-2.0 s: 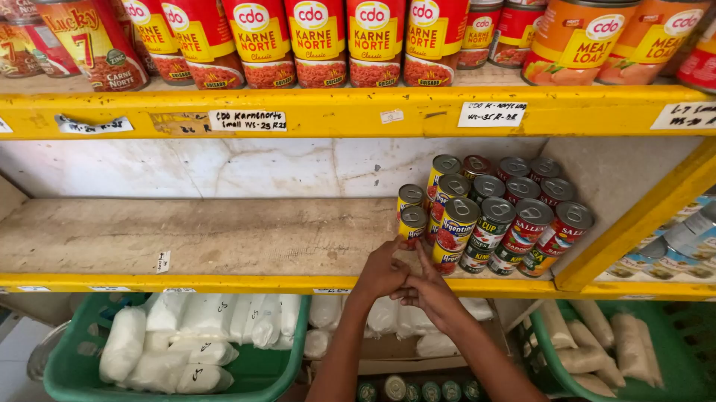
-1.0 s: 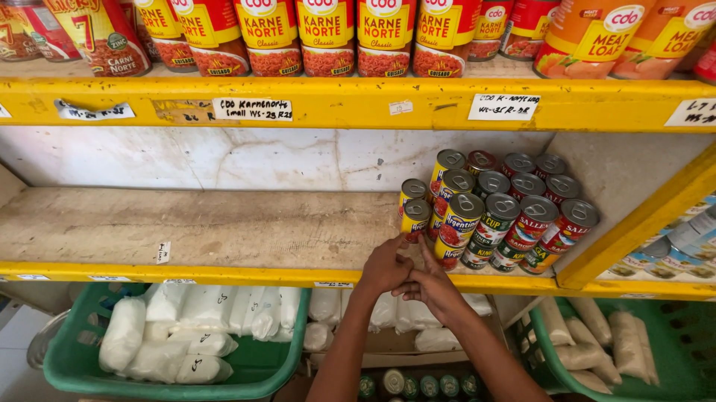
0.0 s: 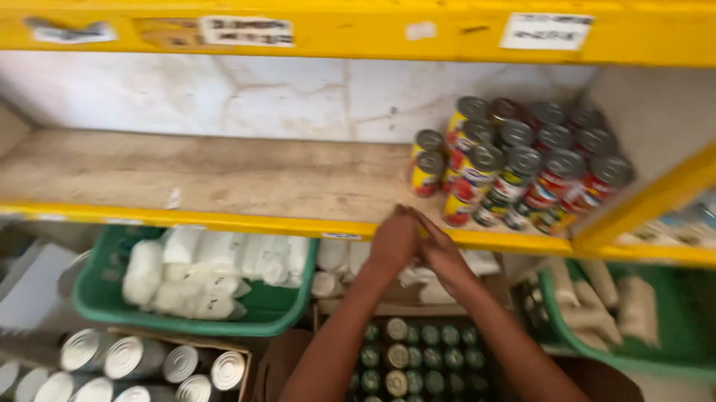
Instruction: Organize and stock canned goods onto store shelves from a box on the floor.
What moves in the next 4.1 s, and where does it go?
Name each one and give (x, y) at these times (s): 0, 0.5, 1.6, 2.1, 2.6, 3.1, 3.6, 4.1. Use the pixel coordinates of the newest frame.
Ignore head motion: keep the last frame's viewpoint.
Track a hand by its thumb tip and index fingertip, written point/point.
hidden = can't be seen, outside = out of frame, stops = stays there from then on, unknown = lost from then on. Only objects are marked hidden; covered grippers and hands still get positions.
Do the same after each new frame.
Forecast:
small yellow Argentina can: hidden outside outside outside outside outside outside (368, 375)
left hand: (413, 237)/(410, 228) (439, 264)/(439, 306) (469, 332)/(429, 335) (363, 349)/(359, 342) (363, 341)/(367, 337) (357, 318)/(367, 320) (340, 350)/(346, 345) outside/(392, 338)
right hand: (418, 246)/(412, 212) (432, 245)/(403, 254) (429, 264)/(420, 275) (404, 348)/(386, 335) outside outside outside (396, 375)/(385, 354)

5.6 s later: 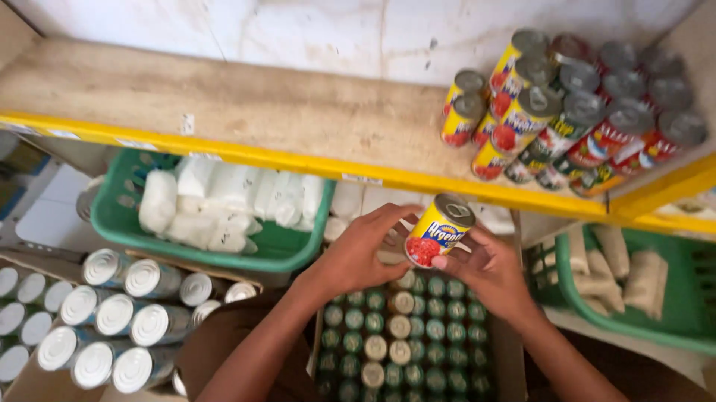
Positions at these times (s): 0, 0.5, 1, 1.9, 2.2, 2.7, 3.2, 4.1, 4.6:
small yellow Argentina can: (439, 230) (438, 182) (452, 178) (449, 170) stops
left hand: (410, 270)/(421, 204) (424, 212)/(425, 167) (448, 209)/(438, 167) (438, 202)/(435, 164) (437, 203)/(434, 185) (439, 206)/(442, 193) (438, 211)/(442, 190) (438, 214)/(442, 190) (441, 192)/(415, 144)
right hand: (437, 264)/(440, 220) (433, 207)/(459, 175) (453, 202)/(474, 165) (446, 226)/(466, 183) (444, 231)/(457, 195) (443, 235)/(455, 194) (444, 237)/(453, 193) (445, 240)/(453, 192) (435, 233)/(450, 199)

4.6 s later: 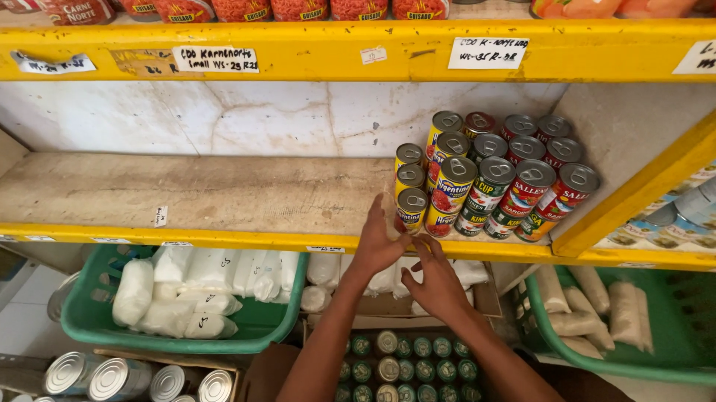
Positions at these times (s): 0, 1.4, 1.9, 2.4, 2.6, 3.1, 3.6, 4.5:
small yellow Argentina can: hidden outside outside outside outside outside (339, 394) (361, 243)
left hand: (407, 235)/(379, 194) (346, 336)/(344, 318) (353, 346)/(345, 323) (350, 351)/(339, 329) (344, 349)/(334, 327) (339, 389)/(353, 340) (324, 390)/(347, 337) (357, 272)/(357, 229)
right hand: (404, 273)/(414, 240) outside/(379, 396) outside outside outside outside/(363, 383) (354, 396)/(338, 364) (382, 245)/(382, 210)

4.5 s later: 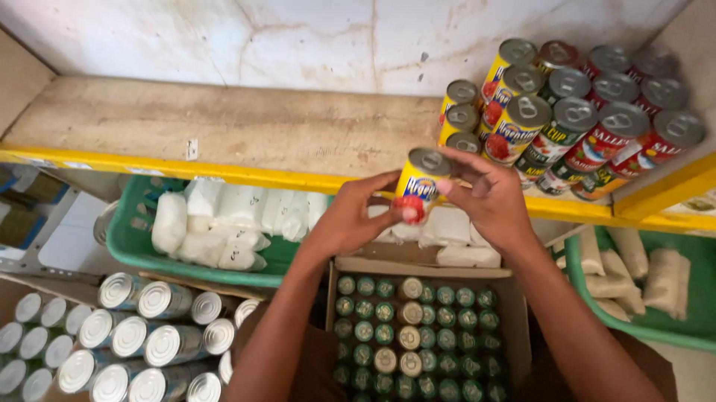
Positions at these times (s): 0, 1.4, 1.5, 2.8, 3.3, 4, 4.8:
small yellow Argentina can: (420, 185) (455, 103) (458, 102) (464, 101) (463, 105) (464, 104) (470, 85)
left hand: (410, 216)/(410, 173) (449, 116)/(445, 94) (453, 116)/(451, 91) (466, 117)/(458, 84) (466, 125)/(456, 101) (467, 123)/(453, 97) (377, 192)/(375, 184)
right hand: (437, 190)/(439, 154) (412, 177)/(410, 157) (410, 177)/(409, 158) (405, 186)/(399, 170) (403, 191)/(397, 174) (400, 195)/(394, 180) (415, 243)/(406, 227)

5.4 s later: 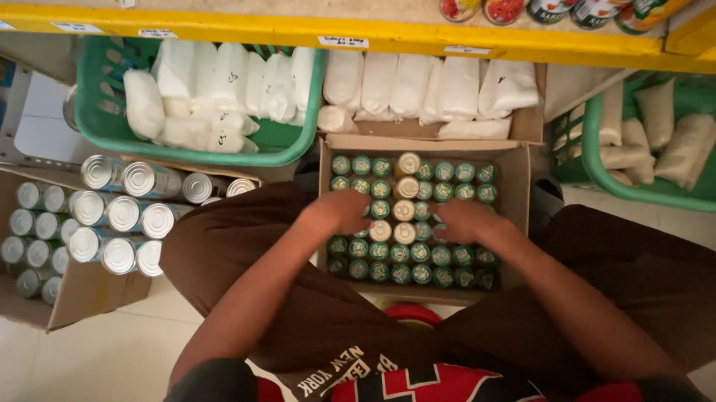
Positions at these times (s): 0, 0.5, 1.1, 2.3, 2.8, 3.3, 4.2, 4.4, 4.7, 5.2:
small yellow Argentina can: (380, 231) (384, 230) (387, 229) (389, 222) (397, 195) (401, 182) (464, 65) outside outside outside
left hand: (370, 228)/(361, 213) (389, 227)/(389, 215) (362, 221)/(364, 219) (373, 245)/(379, 210) (394, 228)/(391, 164) (408, 218)/(396, 137) (430, 110)/(422, 37) (471, 32)/outside outside outside
right hand: (438, 235)/(436, 216) (414, 235)/(404, 214) (399, 237)/(384, 211) (398, 218)/(397, 204) (408, 182)/(406, 175) (412, 175)/(407, 155) (462, 99)/(472, 42) (497, 22)/outside outside outside

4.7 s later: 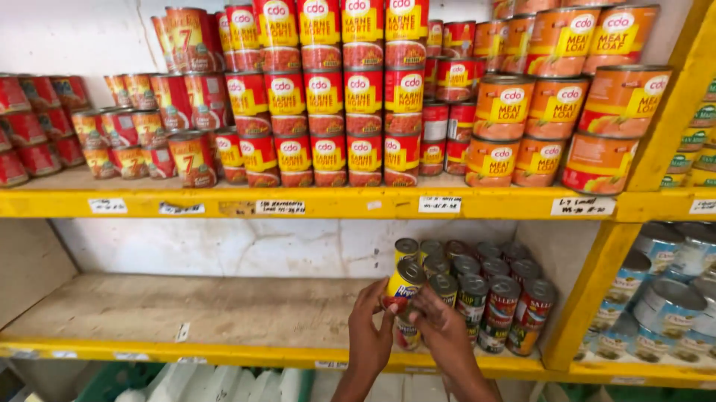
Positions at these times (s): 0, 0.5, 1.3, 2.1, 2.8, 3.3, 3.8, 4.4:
small yellow Argentina can: (402, 286) (403, 266) (407, 264) stops
left hand: (392, 306)/(387, 279) (402, 287)/(394, 265) (407, 282)/(401, 263) (414, 289)/(401, 268) (419, 285)/(401, 267) (421, 287)/(405, 269) (421, 290)/(401, 267) (381, 325)/(369, 289)
right hand: (411, 315)/(417, 285) (401, 315)/(411, 281) (387, 322)/(390, 291) (391, 317)/(400, 294) (401, 310)/(408, 290) (401, 313)/(411, 292) (399, 315)/(408, 294) (393, 362)/(380, 337)

